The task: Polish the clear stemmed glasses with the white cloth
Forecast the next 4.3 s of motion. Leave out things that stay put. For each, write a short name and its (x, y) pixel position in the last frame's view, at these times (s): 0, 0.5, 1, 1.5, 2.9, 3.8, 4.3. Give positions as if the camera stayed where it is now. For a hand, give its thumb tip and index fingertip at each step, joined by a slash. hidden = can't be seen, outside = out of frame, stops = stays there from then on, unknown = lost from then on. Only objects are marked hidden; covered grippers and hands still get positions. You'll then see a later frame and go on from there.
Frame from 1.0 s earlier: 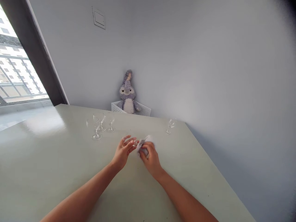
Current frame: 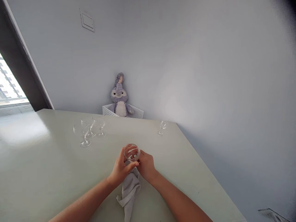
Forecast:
white cloth: (129, 192) (129, 192) (129, 192) (129, 192) (142, 168) (138, 172) (144, 170)
clear stemmed glass: (132, 154) (155, 130) (156, 126) stops
clear stemmed glass: (101, 128) (101, 128) (101, 128) (101, 128) (115, 132) (134, 151) (136, 153)
left hand: (137, 161)/(133, 146) (137, 163)/(136, 149) (136, 162)/(136, 150) (122, 146)/(125, 145) (120, 134)/(116, 131) (131, 152)/(134, 143) (136, 156)/(137, 148)
right hand: (134, 158)/(133, 156) (151, 134)/(150, 136) (153, 129)/(153, 131) (147, 142)/(148, 150) (148, 152)/(147, 154) (136, 160)/(133, 156) (142, 156)/(140, 158)

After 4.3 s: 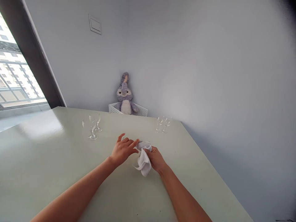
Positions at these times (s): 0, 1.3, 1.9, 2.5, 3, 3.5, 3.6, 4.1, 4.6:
white cloth: (144, 159) (144, 161) (147, 145) (144, 143) (146, 143) (142, 146) (143, 147) (143, 147) (140, 144)
clear stemmed glass: (137, 146) (137, 148) (130, 150) (138, 149) (141, 144) (142, 144) (143, 141) (135, 148) (127, 142)
left hand: (138, 150)/(139, 142) (137, 151)/(137, 147) (131, 147)/(132, 155) (138, 154)/(133, 158) (139, 149)/(139, 137) (143, 157)/(138, 138) (144, 157)/(142, 140) (138, 145)/(135, 136) (132, 139)/(127, 138)
right hand: (144, 149)/(142, 151) (142, 151)/(140, 151) (154, 151)/(145, 147) (141, 151)/(137, 148) (154, 142)/(145, 138) (140, 151)/(139, 143) (142, 149)/(140, 146) (146, 145)/(144, 147) (139, 154)/(133, 145)

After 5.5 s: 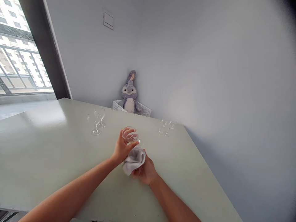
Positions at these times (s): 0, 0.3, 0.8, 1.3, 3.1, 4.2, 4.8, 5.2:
white cloth: (134, 161) (126, 176) (126, 176) (126, 176) (139, 153) (133, 154) (141, 157) (134, 155)
clear stemmed glass: (130, 136) (133, 138) (149, 133) (154, 124) stops
clear stemmed glass: (94, 124) (94, 124) (94, 124) (94, 124) hidden (128, 138) (131, 138) (131, 138)
left hand: (137, 142)/(130, 131) (138, 144)/(132, 131) (139, 147)/(137, 133) (133, 143)/(135, 140) unknown
right hand: (143, 150)/(131, 159) (142, 152)/(141, 148) (147, 137)/(146, 138) (152, 128)/(151, 130) (150, 140)/(148, 144) (141, 147)/(137, 143) (152, 143)/(151, 146) (137, 149)/(135, 143)

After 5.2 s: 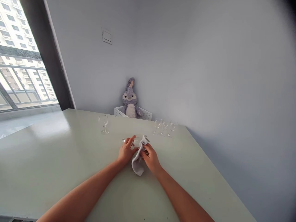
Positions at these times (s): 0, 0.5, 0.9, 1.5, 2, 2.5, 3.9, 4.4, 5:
white cloth: (139, 158) (138, 158) (139, 159) (143, 154) (148, 161) (145, 168) hidden (140, 150) (149, 143)
clear stemmed glass: (135, 142) (136, 143) (138, 145) (139, 145) (145, 149) (144, 152) (140, 146) (143, 139) (131, 143)
left hand: (135, 148)/(136, 137) (135, 148)/(136, 137) (134, 148)/(141, 139) (139, 149)/(140, 145) (142, 153)/(145, 149) (141, 156)/(144, 150) (137, 150)/(139, 147) (140, 147)/(141, 143) (130, 139)/(130, 139)
right hand: (142, 152)/(139, 147) (140, 151)/(139, 148) (138, 151)/(138, 146) (142, 154)/(140, 155) (151, 156)/(149, 159) (150, 161)/(148, 164) unknown

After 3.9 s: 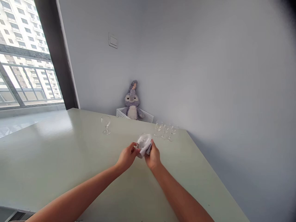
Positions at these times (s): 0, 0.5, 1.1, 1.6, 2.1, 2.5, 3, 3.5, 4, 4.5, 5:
white cloth: hidden (140, 150) (149, 145) (145, 144) (136, 168) (136, 168) (136, 168) (136, 168) (137, 164) (146, 159) (138, 164)
clear stemmed glass: (140, 147) (143, 141) (131, 144) (132, 144) (128, 137) (149, 139) (159, 133) stops
clear stemmed glass: (106, 125) (106, 125) (106, 125) (106, 125) (106, 125) (106, 125) (106, 125) (106, 125) (105, 125) (136, 137) (136, 150)
left hand: (137, 151)/(139, 148) (140, 148)/(142, 144) (131, 140)/(131, 140) (131, 141)/(130, 141) (134, 142)/(125, 134) (144, 155)/(137, 138) (134, 144)/(128, 136) (122, 139)/(119, 136) (112, 126)/(99, 123) (136, 143)/(133, 132) (135, 154)/(141, 144)

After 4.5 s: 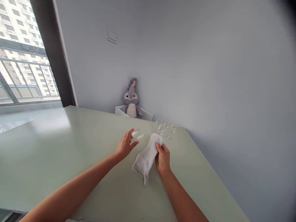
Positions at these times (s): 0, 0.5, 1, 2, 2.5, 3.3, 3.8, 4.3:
white cloth: (148, 158) (139, 162) (136, 159) (143, 157) (143, 158) (156, 138) (150, 147) (148, 148)
clear stemmed glass: (136, 136) (137, 149) (137, 149) (140, 149) (140, 149) (133, 138) (145, 154) (144, 147)
left hand: (136, 141)/(133, 130) (136, 153)/(141, 143) (134, 149)/(141, 144) (138, 152)/(139, 152) (139, 154)/(138, 151) (133, 142)/(132, 148) (141, 158)/(143, 156) (140, 152)/(141, 141)
right hand: (157, 144)/(155, 144) (138, 160)/(134, 152) (139, 152)/(137, 151) (145, 158)/(143, 155) (143, 158)/(140, 156) (152, 150)/(149, 140) (153, 146)/(148, 147) (151, 148)/(147, 149)

